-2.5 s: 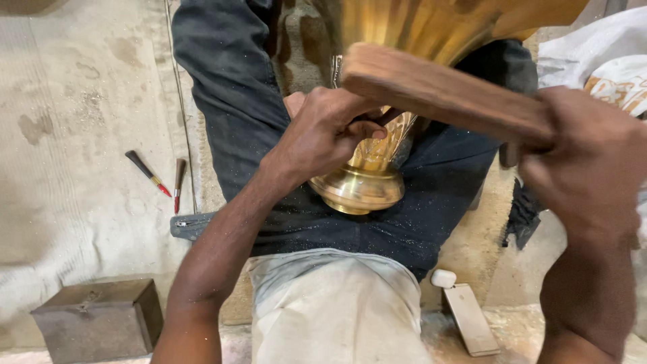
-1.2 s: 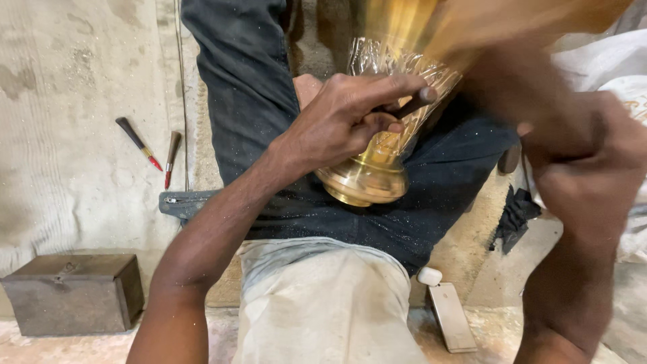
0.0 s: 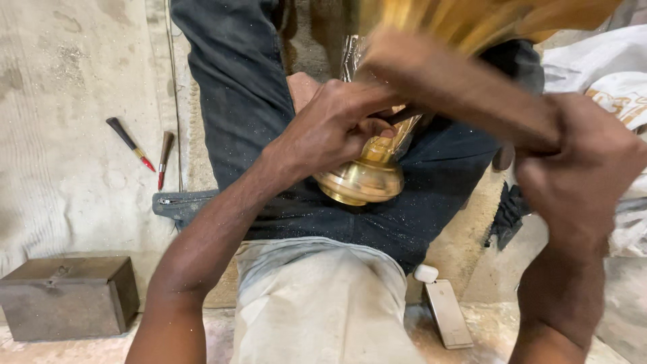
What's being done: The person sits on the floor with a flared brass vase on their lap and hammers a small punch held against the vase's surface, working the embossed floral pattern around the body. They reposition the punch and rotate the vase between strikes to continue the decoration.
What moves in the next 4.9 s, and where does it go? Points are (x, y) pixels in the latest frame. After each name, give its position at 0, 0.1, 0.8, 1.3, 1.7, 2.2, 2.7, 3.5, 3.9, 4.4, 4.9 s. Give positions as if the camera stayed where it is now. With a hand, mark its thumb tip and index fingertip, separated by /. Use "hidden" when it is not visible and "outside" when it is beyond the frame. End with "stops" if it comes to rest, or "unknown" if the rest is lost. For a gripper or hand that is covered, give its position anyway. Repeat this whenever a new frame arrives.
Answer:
wooden striking stick: (480, 96) (603, 93) (487, 105) (491, 101) (525, 68) (496, 47) (527, 61) (624, 73) (616, 69) (512, 67) (533, 48)
small dark metal punch: (402, 115) (406, 108) (399, 119) (384, 96) (387, 86) (387, 86) (321, 39) (373, 50) (470, 72) (445, 87) (457, 80)
left hand: (374, 115)/(419, 96) (381, 117)/(418, 93) (380, 125)/(412, 106) (387, 114)/(393, 92) (391, 112)/(402, 68) (388, 110)/(396, 77) (344, 60)/(324, 17) (388, 82)/(379, 31) (464, 97)/(506, 52) (446, 94)/(470, 74) (447, 93)/(477, 68)
right hand: (522, 132)/(534, 122) (518, 131)/(537, 119) (523, 136)/(533, 128) (528, 138)/(542, 131) (523, 103)/(544, 87) (527, 98)/(551, 66) (521, 117)/(552, 92) (487, 136)/(537, 111) (516, 125)/(533, 132) (566, 114)/(587, 87) (572, 122)/(591, 95)

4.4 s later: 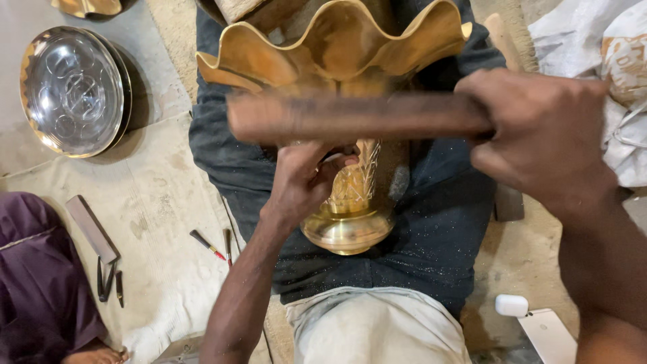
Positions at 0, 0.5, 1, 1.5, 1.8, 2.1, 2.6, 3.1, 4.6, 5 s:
flared brass vase: (344, 89) (344, 89) (344, 89) (338, 108) (334, 110) (328, 119) (322, 100) stops
wooden striking stick: (384, 116) (386, 98) (522, 22) outside outside outside (283, 102) (270, 155) (230, 178) (251, 167)
small dark metal punch: (339, 155) (342, 147) (179, 152) (247, 193) (241, 190) (236, 200) (267, 183) (270, 191) (277, 197) (278, 198)
left hand: (347, 157)/(351, 138) (344, 158)/(350, 133) (228, 154)/(197, 136) (265, 192)/(243, 177) (253, 187)/(235, 172) (255, 197)/(239, 182) (285, 186)/(272, 177) (285, 180)/(277, 170) (291, 182)/(279, 178) (295, 181)/(283, 175)
right hand: (467, 129)/(462, 103) (467, 138)/(466, 110) (466, 102)/(484, 58) (408, 68)/(420, 36) (373, 79)/(400, 50) (367, 110)/(388, 45) (357, 144)/(347, 101) (293, 134)/(288, 108) (273, 143)/(254, 118) (286, 130)/(267, 99)

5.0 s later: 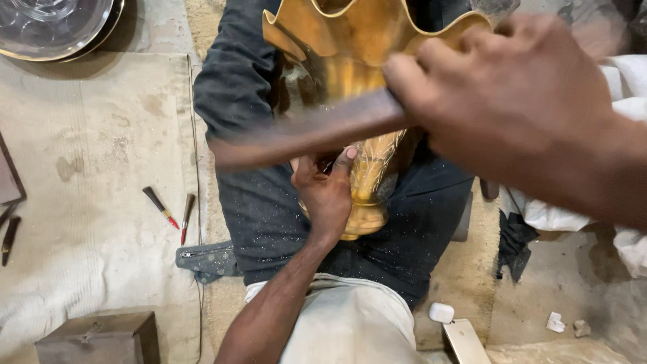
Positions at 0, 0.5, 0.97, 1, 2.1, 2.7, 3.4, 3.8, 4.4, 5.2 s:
wooden striking stick: (374, 113) (379, 119) (371, 123) (377, 120) (406, 121) (428, 111) (441, 130) (439, 132) (433, 129) (386, 149)
small dark metal punch: (328, 160) (328, 164) (328, 168) (327, 167) (336, 170) (350, 152) (355, 157) (356, 156) (351, 165) (344, 184)
left hand: (351, 149)/(339, 141) (354, 150)/(347, 145) (349, 150)/(347, 148) (350, 150)/(348, 147) (358, 151)/(348, 146) (369, 155)/(359, 145) (375, 158)/(369, 143) (375, 157)/(370, 141) (372, 164)/(358, 151) (366, 166)/(361, 157)
right hand: (430, 89)/(434, 57) (440, 99)/(461, 78) (445, 107)/(453, 77) (443, 105)/(451, 76) (437, 110)/(462, 86) (506, 122)/(511, 89) (473, 137)/(483, 117) (486, 141)/(499, 124) (478, 132)/(487, 105) (457, 135)/(469, 111)

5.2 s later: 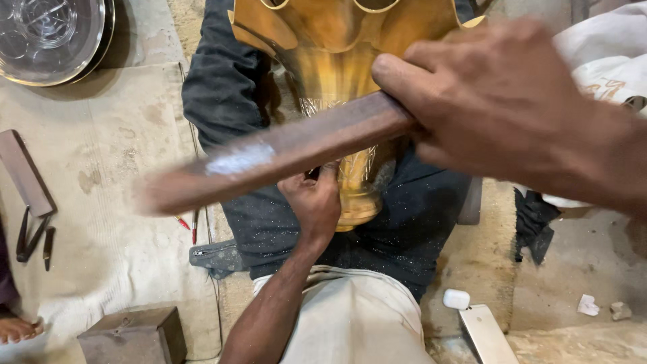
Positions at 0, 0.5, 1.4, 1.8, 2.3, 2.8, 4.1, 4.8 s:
wooden striking stick: (334, 134) (334, 145) (391, 116) (324, 140) (384, 130) (404, 125) (380, 136) (410, 142)
right hand: (404, 112)/(416, 84) (401, 118)/(425, 93) (414, 102)/(434, 75) (415, 107)/(439, 89) (444, 111)/(450, 92) (437, 102)/(461, 92) (431, 124)/(441, 98) (438, 125)/(457, 110)

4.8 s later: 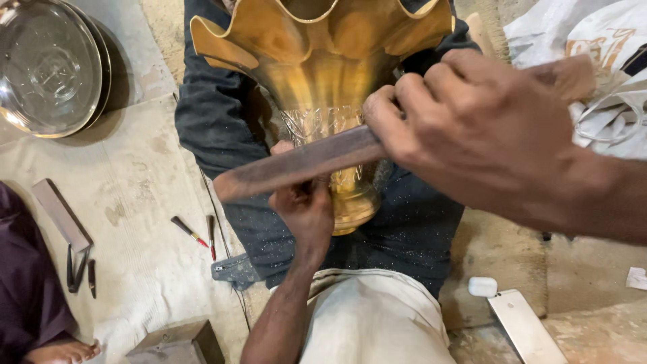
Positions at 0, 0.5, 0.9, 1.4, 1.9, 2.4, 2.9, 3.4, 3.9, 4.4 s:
wooden striking stick: (374, 142) (371, 155) (340, 149) (380, 137) (388, 148) (378, 137) (376, 141) (330, 157) (336, 158) (347, 164)
small dark metal punch: (303, 187) (302, 193) (307, 186) (306, 173) (295, 185) (298, 183) (297, 190) (300, 193) (302, 194) (303, 198)
left hand: (324, 169)/(312, 158) (324, 172)/(321, 163) (324, 174)/(324, 163) (321, 169)/(319, 155) (314, 173)/(309, 161) (318, 176)/(306, 161) (319, 176)/(310, 167) (322, 180)/(315, 170) stops
right hand: (399, 119)/(417, 100) (427, 142)/(425, 123) (418, 145)/(415, 122) (420, 147)/(412, 105) (431, 152)/(429, 128) (410, 130)/(406, 111) (393, 132)/(396, 110) (408, 148)/(400, 123) (406, 143)/(416, 126) (416, 161)/(416, 132)

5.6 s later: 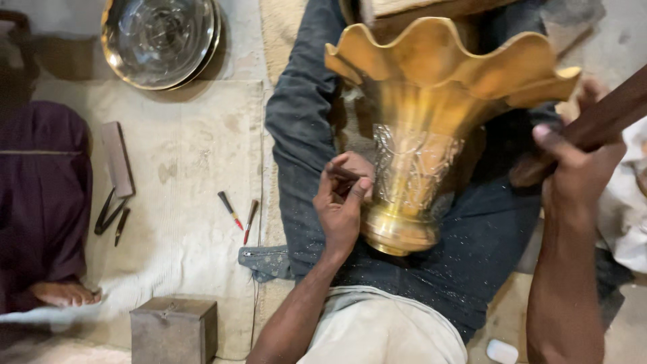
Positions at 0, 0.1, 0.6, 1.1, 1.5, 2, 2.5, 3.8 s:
wooden striking stick: (602, 121) (585, 107) (552, 123) (537, 135) (575, 166) (550, 169) (550, 164) (524, 216)
small dark metal punch: (346, 175) (327, 167) (344, 159) (346, 158) (346, 163) (359, 137) (416, 127) (455, 171)
left hand: (366, 180)/(351, 158) (349, 174)/(341, 159) (349, 170)/(359, 171) (351, 162)/(361, 164) (355, 167)/(362, 163) (369, 158)/(371, 137) (422, 153)/(428, 119) (441, 178)/(476, 166)
right hand: (535, 135)/(586, 87) (528, 116)/(573, 67) (531, 111)/(544, 92) (520, 109)/(520, 108) (535, 156)/(547, 158) (493, 225)/(522, 214) (507, 217)/(548, 201) (488, 275)/(506, 265)

